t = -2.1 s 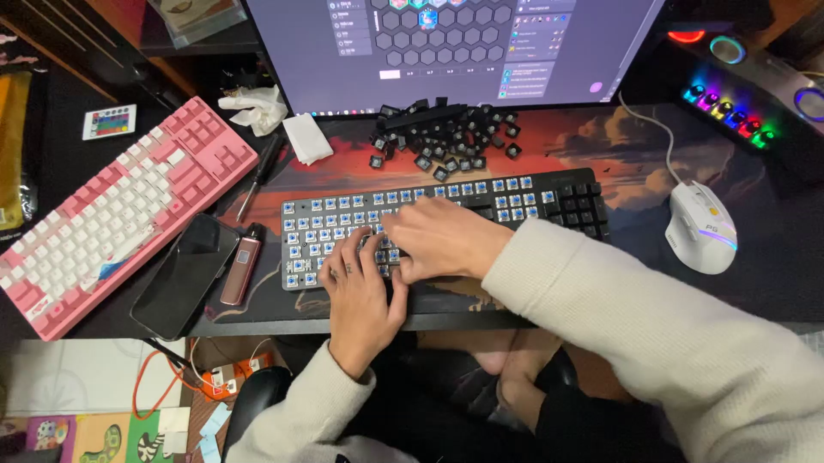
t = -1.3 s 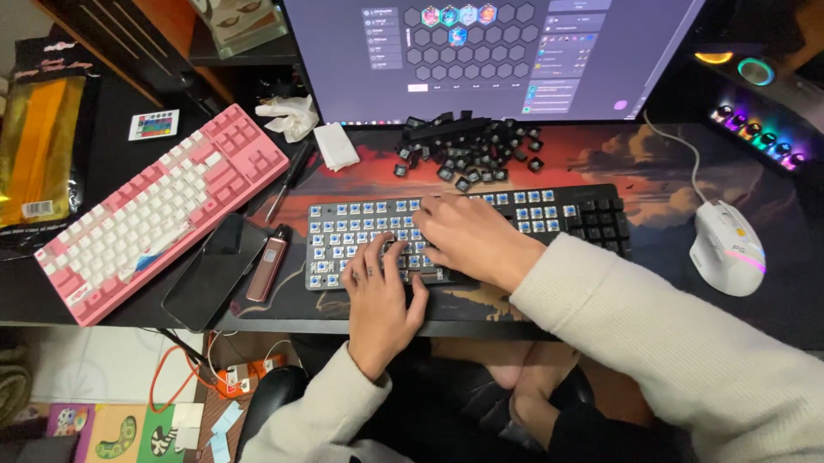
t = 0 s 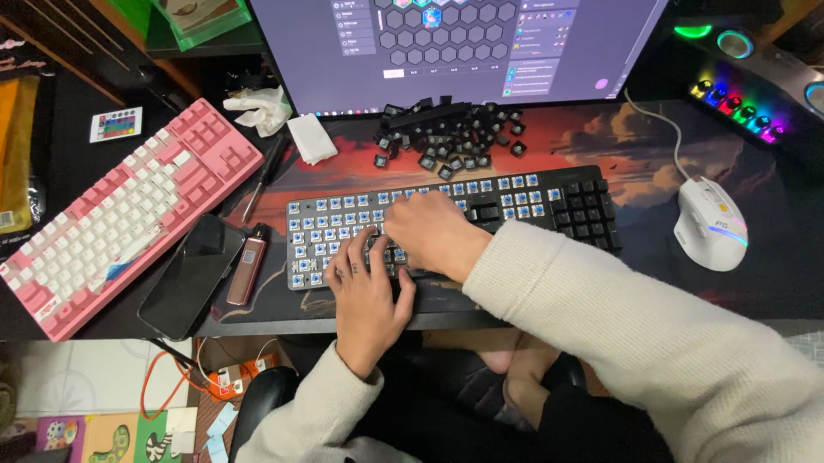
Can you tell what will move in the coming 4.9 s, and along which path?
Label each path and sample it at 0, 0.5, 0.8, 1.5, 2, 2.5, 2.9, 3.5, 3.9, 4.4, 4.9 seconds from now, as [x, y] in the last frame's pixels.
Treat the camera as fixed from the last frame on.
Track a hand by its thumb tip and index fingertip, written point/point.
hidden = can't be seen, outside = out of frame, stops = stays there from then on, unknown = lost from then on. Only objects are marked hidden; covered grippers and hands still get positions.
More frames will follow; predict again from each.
right hand: [415, 251]/[406, 225] [414, 236]/[410, 217] [450, 171]/[446, 140] [419, 226]/[417, 215] [418, 228]/[415, 217] [420, 228]/[420, 220] [419, 222]/[418, 220] [415, 231]/[420, 226] [434, 183]/[434, 172] [415, 236]/[420, 217] [423, 231]/[430, 218]

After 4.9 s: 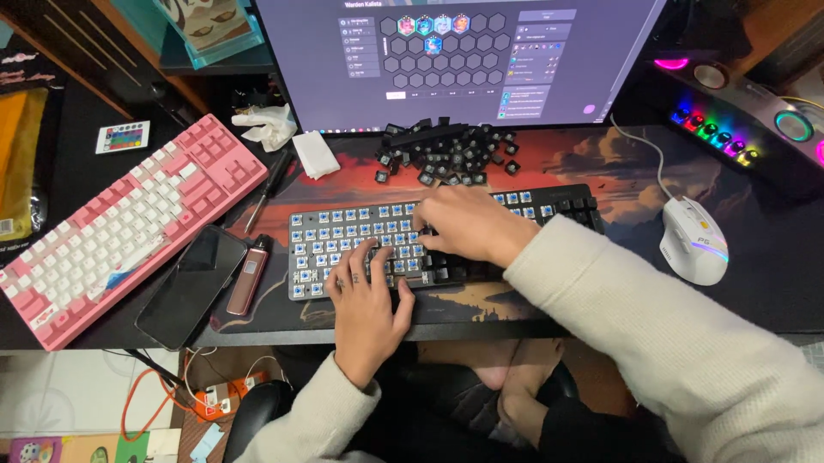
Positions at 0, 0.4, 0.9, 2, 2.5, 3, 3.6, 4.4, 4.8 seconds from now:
right hand: [422, 242]/[429, 231] [423, 248]/[436, 228] [421, 250]/[435, 229] [429, 258]/[440, 238] [429, 265]/[433, 245] [430, 267]/[432, 244] [442, 192]/[431, 171] [424, 271]/[431, 253] [428, 267]/[425, 250]

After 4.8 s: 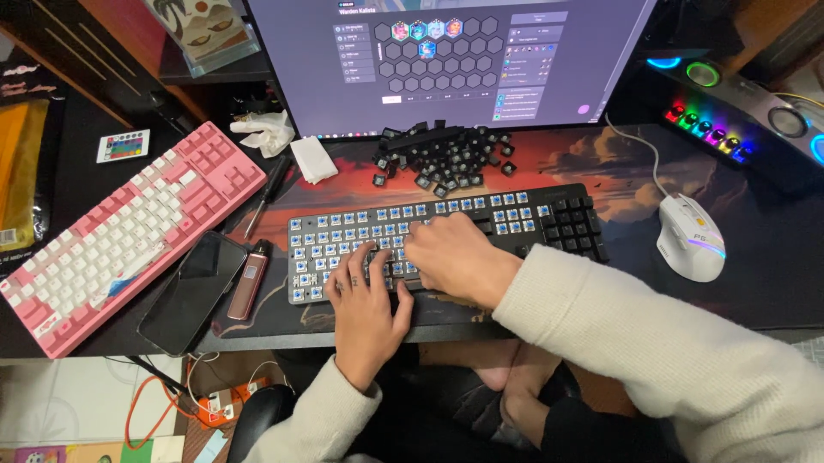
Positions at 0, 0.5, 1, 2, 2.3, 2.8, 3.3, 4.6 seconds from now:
right hand: [426, 269]/[423, 252] [426, 273]/[416, 257] [450, 187]/[429, 166] [437, 289]/[421, 261] [436, 283]/[423, 259] [437, 281]/[430, 268] [426, 272]/[423, 258] [444, 272]/[434, 252]

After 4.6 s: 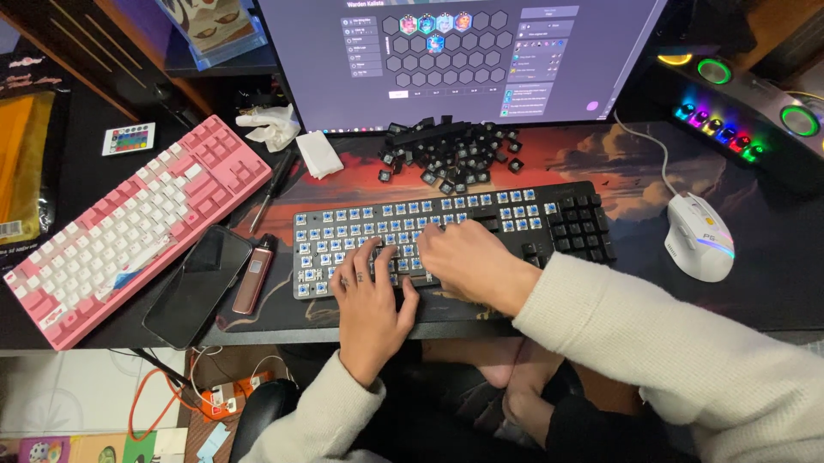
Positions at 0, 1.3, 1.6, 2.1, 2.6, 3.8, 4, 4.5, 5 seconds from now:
right hand: [450, 268]/[440, 248] [449, 257]/[446, 233] [451, 249]/[444, 234] [460, 249]/[450, 238] [446, 239]/[444, 242] [447, 243]/[449, 221] [444, 243]/[450, 221] [449, 232]/[447, 224] [441, 238]/[438, 219]

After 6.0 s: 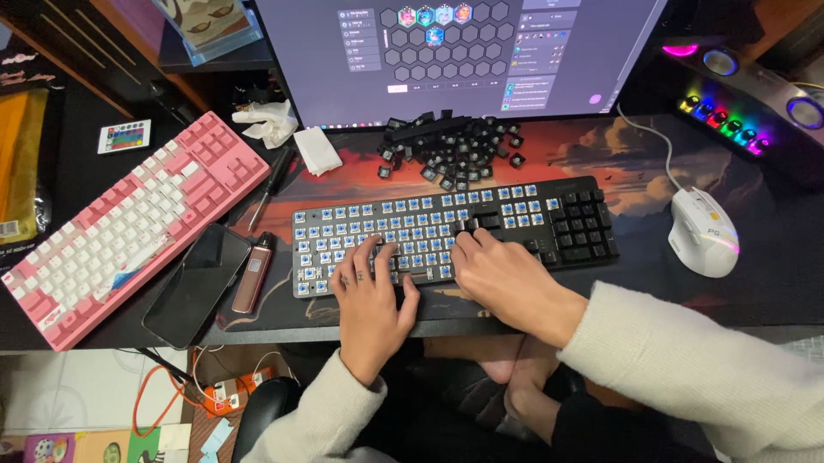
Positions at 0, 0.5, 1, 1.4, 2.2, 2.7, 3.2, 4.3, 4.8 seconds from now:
right hand: [470, 280]/[471, 265] [469, 269]/[469, 269] [462, 260]/[460, 259] [470, 221]/[466, 205] [462, 264]/[465, 246] [466, 268]/[459, 245] [483, 191]/[462, 160] [456, 234]/[466, 222] [453, 239]/[454, 210]

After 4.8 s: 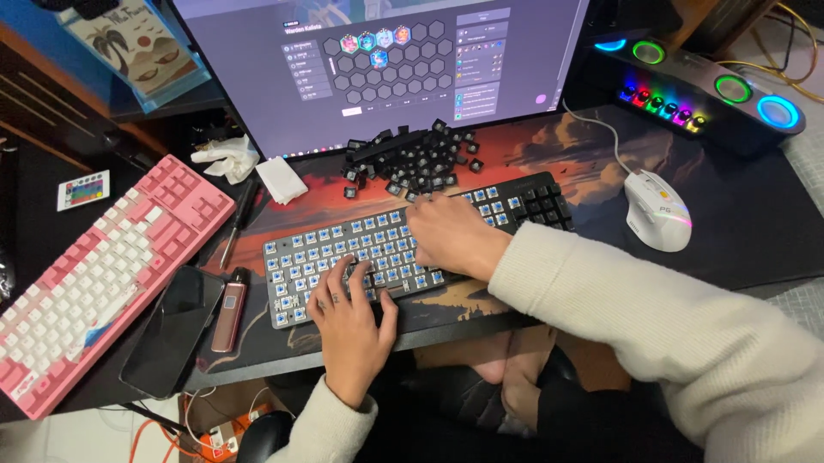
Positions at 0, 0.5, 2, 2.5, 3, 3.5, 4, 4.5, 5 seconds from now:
right hand: [424, 249]/[422, 221] [425, 236]/[413, 227] [421, 256]/[431, 239] [464, 260]/[436, 250] [434, 242]/[426, 244] [434, 240]/[433, 241] [422, 221]/[439, 211] [425, 203]/[438, 206] [412, 209]/[434, 204]

